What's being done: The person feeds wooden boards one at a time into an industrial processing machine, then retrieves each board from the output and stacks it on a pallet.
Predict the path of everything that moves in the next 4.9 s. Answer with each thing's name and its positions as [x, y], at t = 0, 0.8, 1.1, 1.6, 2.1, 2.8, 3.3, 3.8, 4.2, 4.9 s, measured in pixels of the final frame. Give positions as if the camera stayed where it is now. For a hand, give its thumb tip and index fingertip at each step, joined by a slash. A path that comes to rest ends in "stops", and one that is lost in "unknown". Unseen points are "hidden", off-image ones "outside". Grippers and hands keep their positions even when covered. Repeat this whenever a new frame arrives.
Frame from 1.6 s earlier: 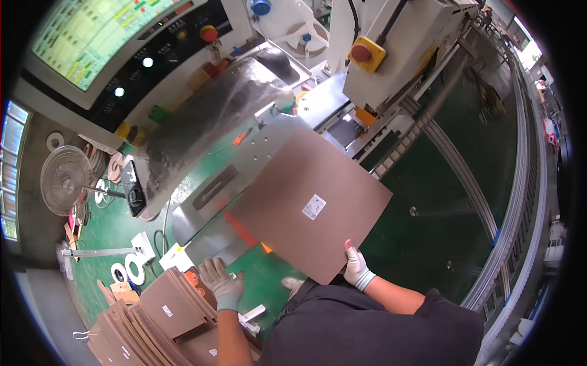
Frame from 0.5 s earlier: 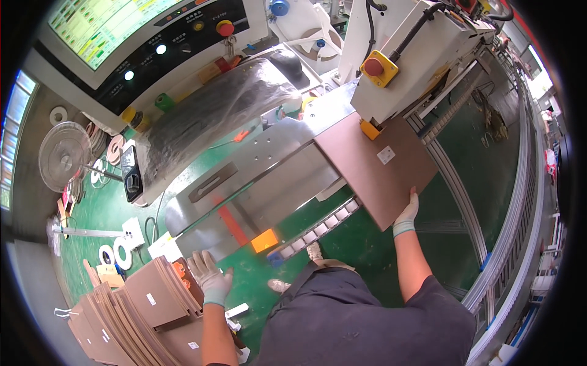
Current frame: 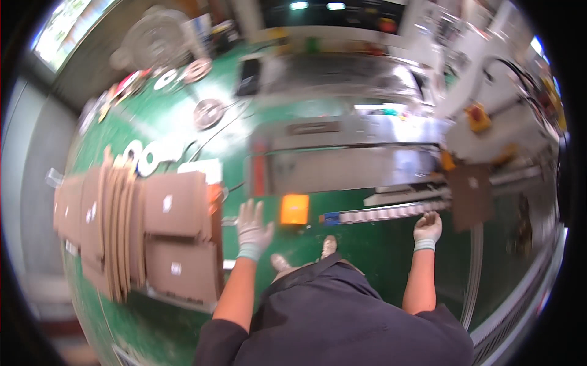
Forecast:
rectangular brown board with drilled holes: [180, 267] [181, 269] [175, 271] [169, 276] [167, 274] [176, 289] [154, 282] [235, 251] [341, 225] [476, 168]
left hand: [267, 226]/[254, 203] [218, 294]/[222, 296] [223, 293]/[223, 296] [227, 294]/[223, 298] [211, 298]/[216, 297] [206, 310]/[217, 302] [200, 294]/[210, 280] [192, 259]/[207, 251] [241, 237]/[253, 234] [323, 206]/[323, 204]
right hand: [439, 213]/[435, 211] [324, 205]/[332, 203] [325, 203]/[333, 201] [329, 201]/[336, 200] [328, 202]/[335, 202] [283, 226]/[285, 222] [228, 290]/[228, 282] [332, 248]/[332, 246] [389, 229]/[378, 225] [420, 210]/[404, 202]

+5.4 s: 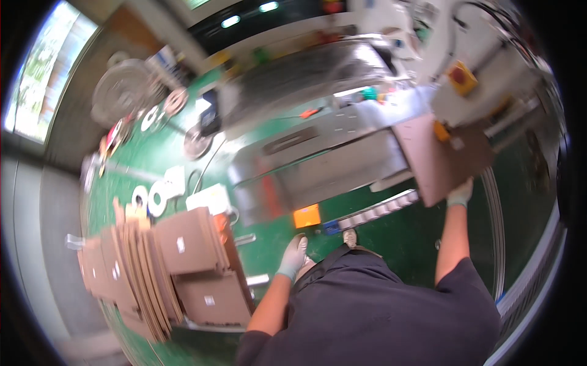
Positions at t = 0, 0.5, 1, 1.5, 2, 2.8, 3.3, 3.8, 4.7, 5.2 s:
rectangular brown board with drilled holes: [447, 154] [363, 242] [363, 242] [363, 242] hidden hidden hidden hidden hidden hidden
square brown board with label: [185, 242] [181, 250] [188, 257] [179, 275] [189, 267] [384, 242] [408, 188] [438, 159] [463, 176] [463, 176]
left hand: [303, 237]/[301, 233] [215, 263]/[219, 269] [224, 278]/[228, 276] [181, 308]/[184, 299] [144, 296]/[153, 278] [329, 199]/[334, 189] [317, 200]/[313, 178] [323, 209]/[318, 184] [237, 247]/[230, 244] [218, 258]/[223, 266]
right hand: [469, 173]/[460, 165] [389, 188]/[399, 196] [385, 211]/[371, 211] [302, 253]/[302, 254] [249, 271]/[252, 240] [388, 261]/[380, 254] [384, 229]/[376, 226] [446, 206]/[439, 201] [331, 214]/[335, 209] [345, 200]/[350, 198]

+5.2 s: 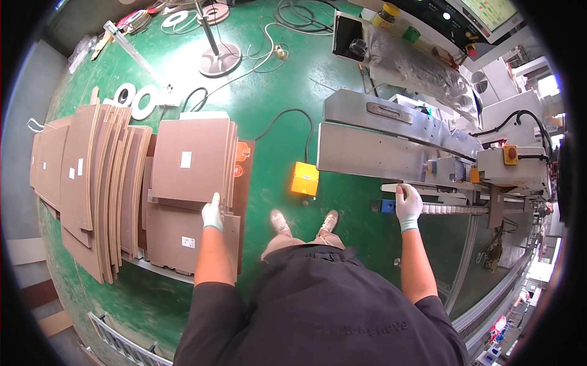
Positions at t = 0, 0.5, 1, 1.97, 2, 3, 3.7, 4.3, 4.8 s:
square brown board with label: [190, 160] [190, 195] [178, 193] [436, 215] [440, 216] [475, 184] [498, 204] stops
square brown board with label: hidden [208, 147] [208, 147] [208, 147] [208, 147] [208, 147] [208, 147] [192, 157] [189, 159]
left hand: [214, 193]/[215, 204] [201, 237]/[208, 243] [163, 253]/[172, 259] [403, 120]/[402, 135] [408, 129]/[403, 143] [379, 175]/[382, 158] [379, 170]/[379, 156] [208, 195]/[217, 200] [219, 191]/[233, 191]
right hand: [398, 186]/[400, 186] [399, 184]/[400, 184] [381, 187]/[383, 184] [403, 240]/[393, 229] [403, 241]/[392, 230] [444, 223]/[436, 215] [450, 204]/[448, 202] [412, 192]/[413, 191] [413, 192]/[413, 192]

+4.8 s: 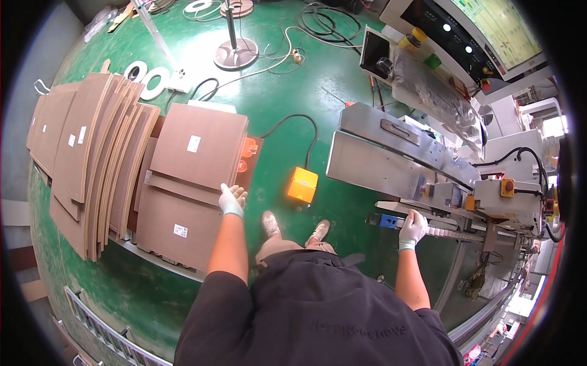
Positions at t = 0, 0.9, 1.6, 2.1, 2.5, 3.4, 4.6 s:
square brown board with label: [198, 146] [200, 144] [222, 162] [301, 193] [477, 237] [454, 251] [466, 230]
left hand: [221, 183]/[235, 186] [225, 176]/[237, 177] [222, 192]/[228, 185] [217, 243]/[219, 204] [344, 185]/[354, 160] [410, 184]/[418, 166] [383, 178]/[388, 159]
right hand: [411, 212]/[411, 211] [413, 213]/[413, 212] [411, 211]/[410, 211] [347, 195]/[335, 185] [452, 235]/[449, 210] [400, 265]/[391, 258] [460, 259]/[456, 253]

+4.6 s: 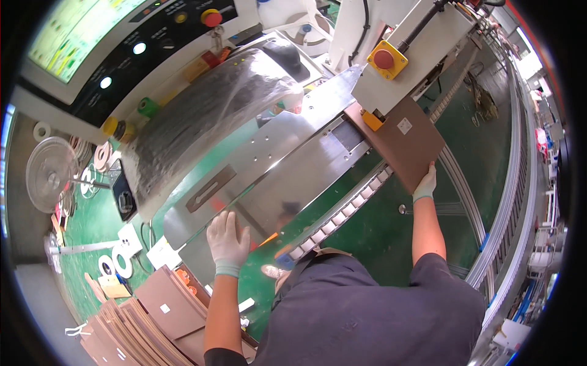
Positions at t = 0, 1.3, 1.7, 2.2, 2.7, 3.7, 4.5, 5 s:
square brown board with label: [401, 140] [414, 192] hidden hidden hidden hidden hidden hidden
square brown board with label: [170, 305] [175, 295] [173, 298] [179, 305] [175, 327] [258, 280] [327, 207] [405, 169]
left hand: [245, 231]/[230, 215] [204, 312]/[210, 314] [206, 308]/[215, 301] [205, 310]/[210, 302] [206, 353]/[207, 344] [228, 315]/[239, 306] [285, 260]/[300, 253] [272, 306]/[269, 309]
right hand: [430, 160]/[422, 156] [280, 227]/[288, 222] [284, 223]/[290, 219] [279, 224]/[288, 220] [234, 303]/[229, 289] [306, 262]/[305, 253] [327, 248]/[314, 250] [406, 175]/[391, 170]

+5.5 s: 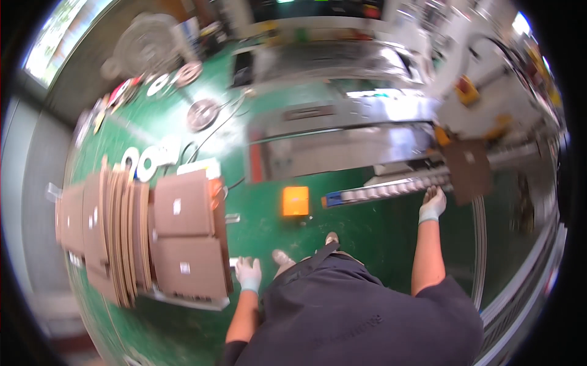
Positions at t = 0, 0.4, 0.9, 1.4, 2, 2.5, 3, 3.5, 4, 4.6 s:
rectangular brown board with drilled holes: [188, 267] [194, 263] [197, 264] [205, 272] [186, 268] [238, 219] [323, 196] [377, 166] [428, 161] [463, 160]
left hand: [257, 259]/[250, 258] [217, 282]/[220, 288] [225, 289]/[230, 290] [227, 297]/[240, 294] [206, 289]/[215, 274] [186, 257]/[196, 245] [242, 233]/[250, 223] [295, 202]/[302, 201] [268, 261]/[263, 266] [235, 270]/[234, 275]
right hand: [445, 187]/[443, 186] [319, 191]/[329, 189] [325, 184]/[334, 183] [320, 180]/[326, 178] [220, 279]/[222, 272] [307, 223]/[310, 221] [401, 196]/[386, 198] [360, 190]/[350, 194] [445, 183]/[438, 180] [390, 183]/[404, 175]

